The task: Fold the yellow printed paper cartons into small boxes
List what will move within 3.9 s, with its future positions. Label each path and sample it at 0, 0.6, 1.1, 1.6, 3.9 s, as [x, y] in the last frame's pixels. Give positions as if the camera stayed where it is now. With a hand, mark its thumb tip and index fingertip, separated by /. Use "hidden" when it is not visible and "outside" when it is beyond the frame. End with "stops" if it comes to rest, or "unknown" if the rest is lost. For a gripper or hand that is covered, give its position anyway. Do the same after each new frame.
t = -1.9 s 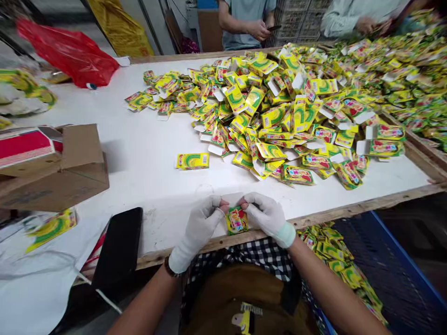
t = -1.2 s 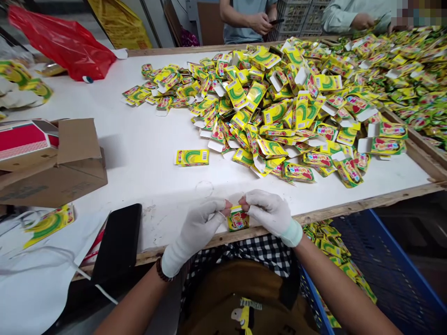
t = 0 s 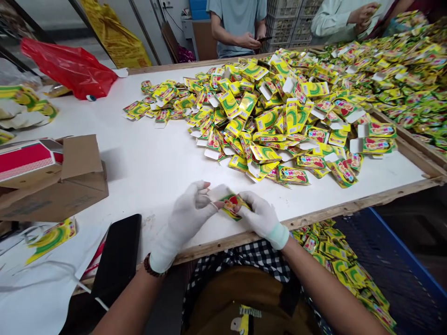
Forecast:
yellow printed paper carton: [233, 205] [231, 215] [231, 220] [231, 224] hidden
left hand: [223, 205]/[215, 189] [228, 213]/[218, 200] [226, 212]/[218, 201] [225, 222]/[228, 215] [268, 162]/[274, 152]
right hand: [235, 207]/[233, 204] [241, 214]/[239, 200] [240, 208]/[234, 199] [240, 221]/[230, 213] unknown

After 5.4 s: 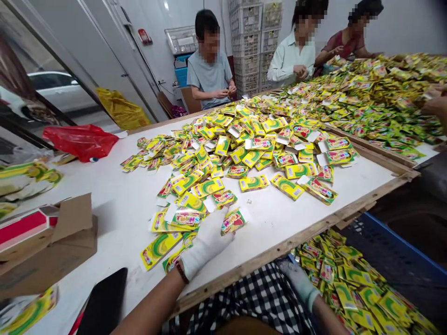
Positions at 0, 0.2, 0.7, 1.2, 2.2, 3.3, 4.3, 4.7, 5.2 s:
yellow printed paper carton: [234, 221] [224, 226] [232, 242] [230, 255] [227, 256] hidden hidden hidden hidden
yellow printed paper carton: [175, 261] [175, 261] [175, 261] [175, 261] [175, 261] [208, 257] [215, 262] [211, 266] [211, 268]
left hand: [230, 231]/[229, 209] [231, 235]/[219, 215] [232, 247]/[226, 237] [221, 246]/[224, 243] [221, 251]/[224, 246] [210, 256]/[207, 249] [211, 251]/[209, 247] [210, 257]/[210, 250] [210, 258]/[212, 253]

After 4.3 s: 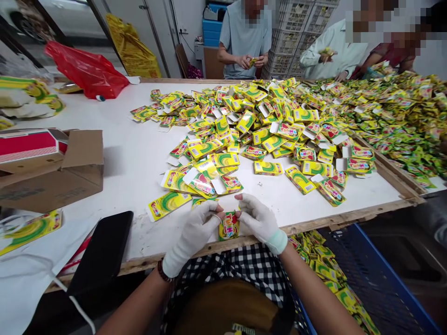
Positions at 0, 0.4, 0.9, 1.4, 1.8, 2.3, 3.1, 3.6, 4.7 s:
yellow printed paper carton: [228, 224] [227, 226] [226, 228] [228, 227] [237, 219] hidden hidden hidden hidden
yellow printed paper carton: [203, 202] [203, 202] [203, 202] [203, 202] [210, 208] [210, 219] [229, 222] [228, 227] hidden
yellow printed paper carton: [201, 183] [201, 183] [201, 183] [201, 183] [201, 183] [201, 183] [201, 183] [201, 183] [212, 206]
left hand: [223, 215]/[220, 211] [224, 219]/[223, 213] [223, 220]/[225, 217] [219, 232]/[227, 226] [213, 214]/[218, 208] [216, 217]/[205, 211] [224, 220]/[224, 215] [224, 221]/[228, 217] [209, 209]/[201, 196]
right hand: [239, 213]/[236, 199] [237, 213]/[236, 217] [235, 220]/[230, 220] [242, 231]/[231, 221] [259, 215]/[251, 209] [243, 228]/[238, 230] [238, 215]/[236, 214] [237, 217]/[235, 219] [252, 219]/[245, 212]

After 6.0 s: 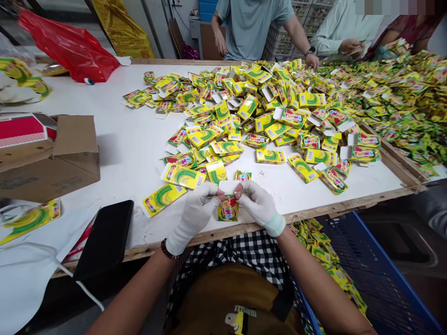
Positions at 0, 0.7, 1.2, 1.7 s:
yellow printed paper carton: [228, 206] [226, 213] [223, 215] [227, 211]
left hand: [223, 198]/[222, 195] [219, 202]/[222, 202] [221, 215]/[226, 211] [221, 215]/[225, 207]
right hand: [238, 198]/[236, 191] [230, 202]/[225, 203] [236, 218]/[227, 208] [238, 212]/[232, 209]

